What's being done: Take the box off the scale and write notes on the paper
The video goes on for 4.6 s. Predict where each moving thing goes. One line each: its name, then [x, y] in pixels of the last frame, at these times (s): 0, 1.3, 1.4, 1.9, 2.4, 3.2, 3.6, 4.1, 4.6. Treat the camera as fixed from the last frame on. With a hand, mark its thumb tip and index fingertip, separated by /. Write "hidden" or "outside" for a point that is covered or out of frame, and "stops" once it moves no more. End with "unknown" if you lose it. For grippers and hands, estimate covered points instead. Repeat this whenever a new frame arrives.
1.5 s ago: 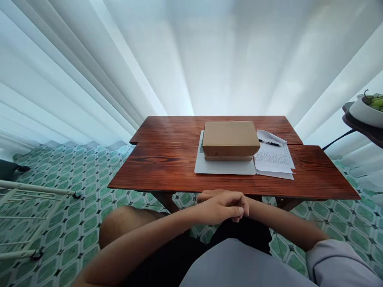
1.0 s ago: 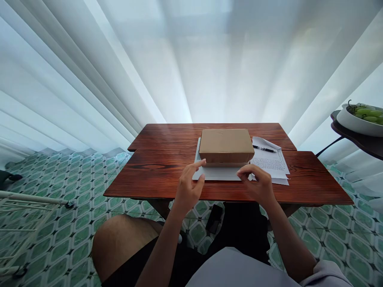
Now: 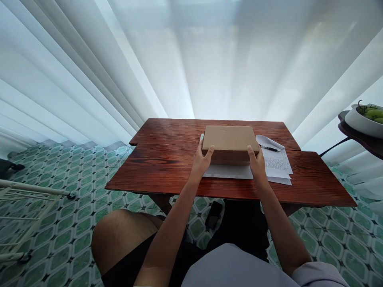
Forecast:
brown cardboard box: [230, 143] [227, 136] [222, 135] [180, 134] [156, 144] [162, 149] stops
left hand: [213, 145]/[203, 140] [206, 144]/[200, 135] [201, 143]/[196, 135] [159, 142]/[155, 135] [134, 148]/[129, 141] [140, 153]/[137, 149] [141, 153]/[138, 150] [135, 155]/[123, 145] [184, 166]/[189, 154]
right hand: [250, 146]/[255, 140] [249, 143]/[254, 133] [244, 141]/[248, 132] [202, 140]/[209, 130] [175, 148]/[185, 138] [176, 152]/[185, 143] [175, 153]/[184, 142] [185, 157]/[191, 145] [240, 158]/[238, 166]

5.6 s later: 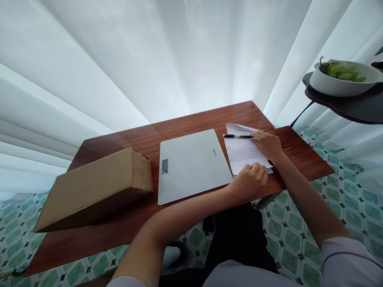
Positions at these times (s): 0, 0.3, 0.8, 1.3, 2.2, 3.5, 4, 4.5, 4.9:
black pen: [238, 136] [240, 134] [244, 122] [246, 126] [254, 156] [246, 155] stops
left hand: [261, 176]/[262, 169] [258, 185]/[258, 173] [260, 187]/[259, 172] [260, 189]/[259, 173] [260, 186]/[257, 183] [255, 185]/[252, 184] stops
right hand: [252, 138]/[251, 135] [252, 137]/[255, 136] [252, 133]/[255, 134] [253, 136]/[256, 134] [240, 151]/[238, 150] [231, 155]/[237, 162] stops

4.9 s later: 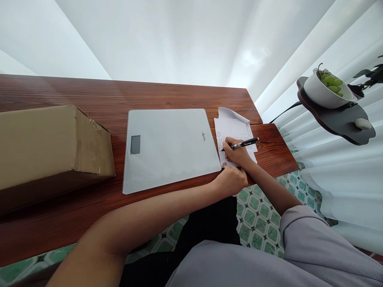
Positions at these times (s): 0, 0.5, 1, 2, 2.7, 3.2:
black pen: [241, 144] [251, 144] [234, 131] [234, 134] [225, 141] [208, 165]
left hand: [241, 176]/[236, 176] [241, 176]/[244, 168] [241, 176]/[244, 166] [168, 197]/[168, 173] unknown
right hand: [223, 143]/[228, 150] [236, 131]/[237, 134] [242, 132]/[243, 126] [249, 130]/[242, 135] [239, 133]/[234, 136] [66, 168]/[95, 132]

